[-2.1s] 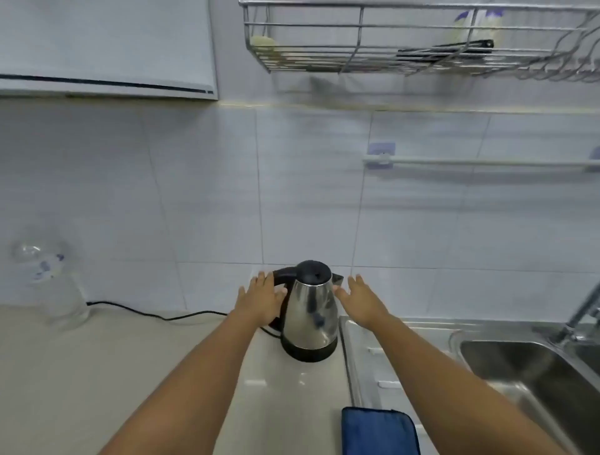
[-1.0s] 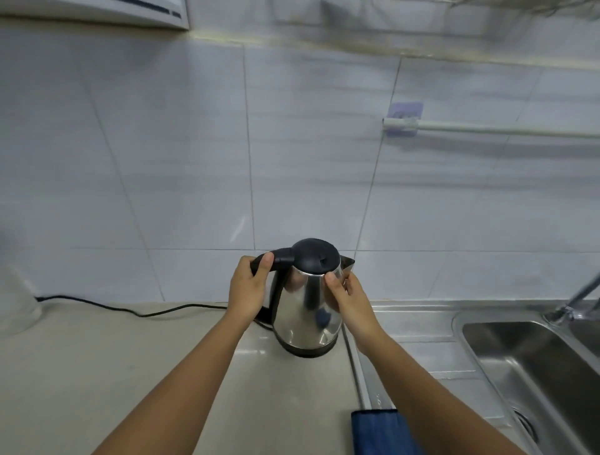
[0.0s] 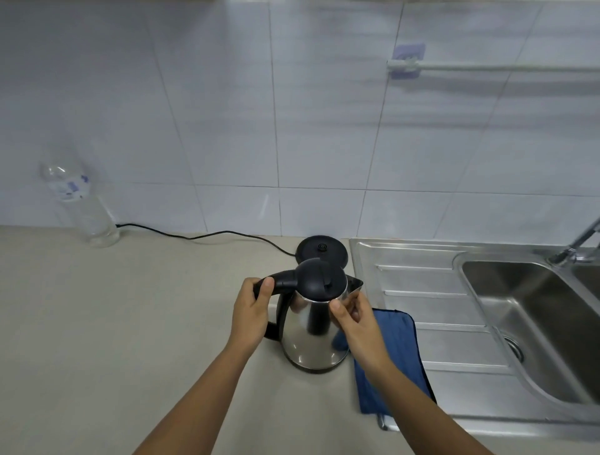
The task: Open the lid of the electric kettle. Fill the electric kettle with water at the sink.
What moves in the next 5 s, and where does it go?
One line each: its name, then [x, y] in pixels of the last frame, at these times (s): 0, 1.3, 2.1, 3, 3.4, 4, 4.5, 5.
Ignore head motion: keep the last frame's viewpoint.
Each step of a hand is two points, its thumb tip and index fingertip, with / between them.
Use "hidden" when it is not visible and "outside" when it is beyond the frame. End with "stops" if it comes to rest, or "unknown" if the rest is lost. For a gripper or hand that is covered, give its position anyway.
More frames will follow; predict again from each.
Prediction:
steel electric kettle with black lid and handle: [314, 316] [318, 324] [317, 322] [311, 324] [311, 322] [314, 321] [313, 318] [341, 296]
left hand: [268, 278]/[270, 286] [331, 273]/[322, 251] [348, 294]/[325, 243] [305, 271]/[330, 246] [278, 277]/[263, 244] [268, 302]/[236, 271] [276, 288]/[272, 282] [308, 256]/[300, 263]
right hand: [331, 303]/[335, 291] [334, 314]/[344, 294] [338, 319]/[364, 294] [320, 334]/[360, 305] [320, 332]/[362, 306] [323, 335]/[360, 306] [320, 331]/[358, 306] [353, 305]/[383, 282]

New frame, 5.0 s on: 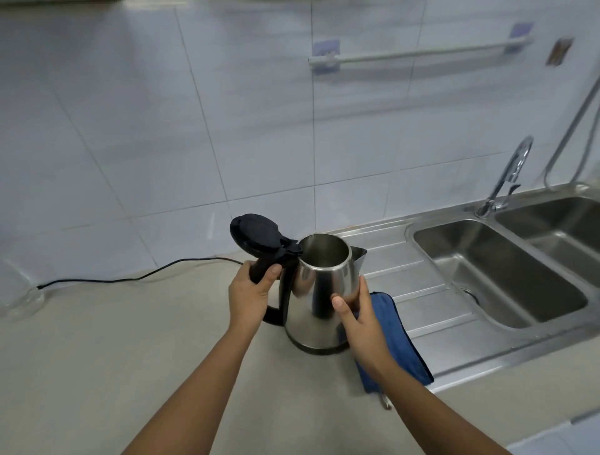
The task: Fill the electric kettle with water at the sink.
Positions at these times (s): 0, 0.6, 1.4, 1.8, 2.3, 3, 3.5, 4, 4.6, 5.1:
steel electric kettle with black lid and handle: [319, 294] [455, 231] [515, 228] [503, 225] [509, 218] [502, 225] [495, 225] [494, 227] [496, 218] [490, 222]
left hand: [276, 263]/[270, 273] [422, 192]/[401, 212] [488, 198]/[470, 213] [469, 199]/[461, 210] [481, 193]/[467, 204] [467, 201]/[465, 207] [463, 198]/[454, 210] [463, 200]/[455, 210] [469, 189]/[456, 205] [457, 197]/[452, 207]
right hand: [334, 299]/[354, 269] [479, 225]/[493, 211] [537, 220]/[526, 216] [532, 205]/[533, 197] [514, 201]/[516, 182] [527, 210]/[522, 191] [526, 204]/[528, 200] [497, 226]/[512, 215] [496, 217]/[516, 206] [490, 220]/[507, 208]

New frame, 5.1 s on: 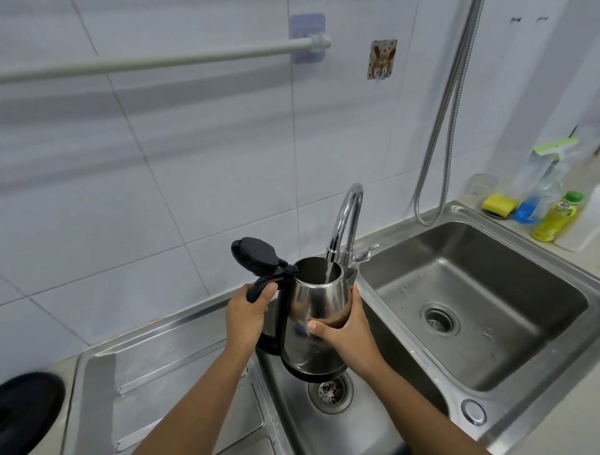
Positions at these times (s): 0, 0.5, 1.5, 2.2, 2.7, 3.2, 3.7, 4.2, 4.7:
right hand: [303, 328]/[348, 281] [305, 331]/[349, 285] [308, 331]/[350, 284] [313, 336]/[356, 288] [311, 336]/[356, 288] [310, 339]/[353, 290] [308, 335]/[351, 287] stops

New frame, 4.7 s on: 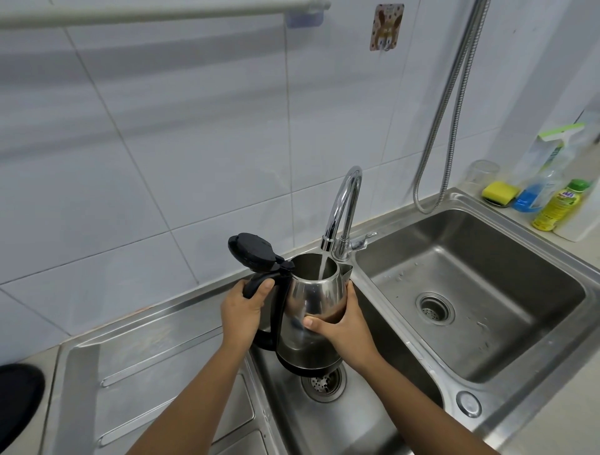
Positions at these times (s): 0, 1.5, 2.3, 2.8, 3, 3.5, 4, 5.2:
right hand: [298, 325]/[342, 277] [296, 324]/[340, 277] [300, 323]/[343, 277] [309, 323]/[353, 277] [310, 322]/[353, 279] [311, 324]/[352, 279] [311, 312]/[338, 272] [359, 251]/[368, 217]

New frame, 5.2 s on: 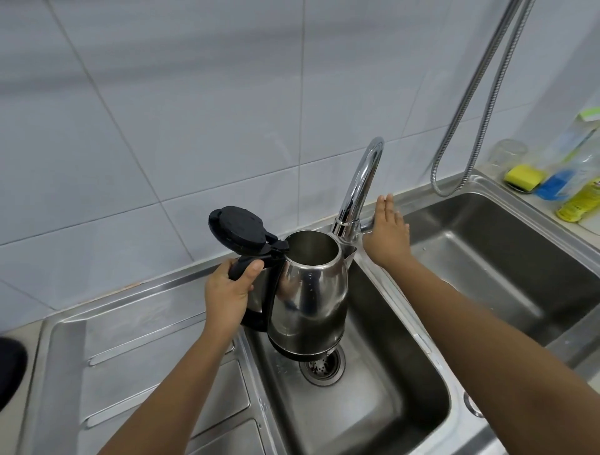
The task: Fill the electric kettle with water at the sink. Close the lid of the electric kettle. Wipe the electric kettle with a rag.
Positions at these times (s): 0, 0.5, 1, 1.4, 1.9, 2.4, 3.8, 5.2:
steel electric kettle with black lid and handle: [307, 295] [314, 331] [269, 392] outside outside outside outside outside
chrome faucet lever: [369, 223] [378, 209] stops
left hand: [257, 256]/[253, 267] [254, 287]/[249, 300] [131, 356]/[141, 365] outside unknown
right hand: [369, 235]/[382, 198] [319, 355]/[338, 295] [279, 436]/[304, 333] outside/[153, 430] outside outside outside outside

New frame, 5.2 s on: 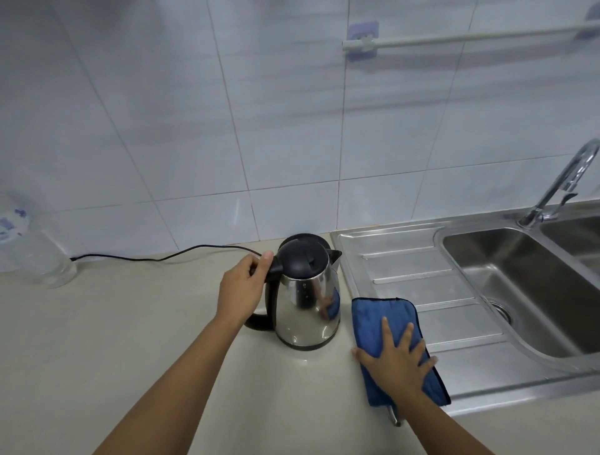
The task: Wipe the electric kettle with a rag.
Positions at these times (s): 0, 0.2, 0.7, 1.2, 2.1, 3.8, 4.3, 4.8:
steel electric kettle with black lid and handle: [305, 296] [303, 295] [306, 293] [303, 286] stops
blue rag with black trim: [396, 347] [393, 347] [334, 298] [321, 308] [336, 326] hidden [340, 338] [374, 290]
left hand: [270, 254]/[266, 273] [289, 273]/[265, 277] [276, 261]/[269, 285] [253, 265]/[261, 287] [258, 268]/[256, 290] [260, 267]/[268, 283] [255, 274]/[261, 280] [255, 265]/[262, 278]
right hand: [352, 343]/[388, 315] [363, 341]/[382, 313] [333, 259]/[345, 249] [299, 314]/[321, 281] [347, 283]/[345, 290] unknown

